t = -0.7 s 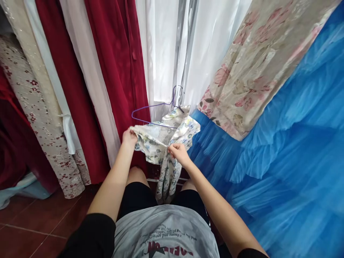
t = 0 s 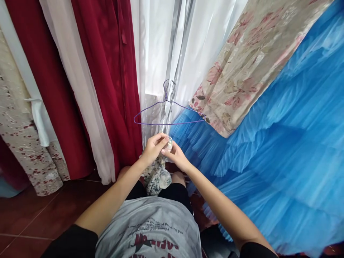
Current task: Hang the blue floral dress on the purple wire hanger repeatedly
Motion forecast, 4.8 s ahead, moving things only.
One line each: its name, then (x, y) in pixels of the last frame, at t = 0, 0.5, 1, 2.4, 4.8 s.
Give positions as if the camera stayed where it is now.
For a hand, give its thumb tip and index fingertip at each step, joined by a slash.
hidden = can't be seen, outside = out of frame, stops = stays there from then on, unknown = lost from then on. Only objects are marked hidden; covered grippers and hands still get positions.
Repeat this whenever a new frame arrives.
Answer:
blue floral dress: (159, 172) (177, 169) (175, 152) (159, 144) (159, 140)
purple wire hanger: (168, 111) (168, 111) (168, 111) (162, 106) (165, 95)
left hand: (170, 138)/(170, 140) (164, 170)/(157, 172) (162, 144)/(154, 147) (126, 115)/(128, 110) (145, 126)/(148, 123)
right hand: (161, 152)/(162, 146) (190, 157)/(185, 151) (198, 112)/(198, 113) (190, 118)/(186, 118) (190, 117)/(198, 110)

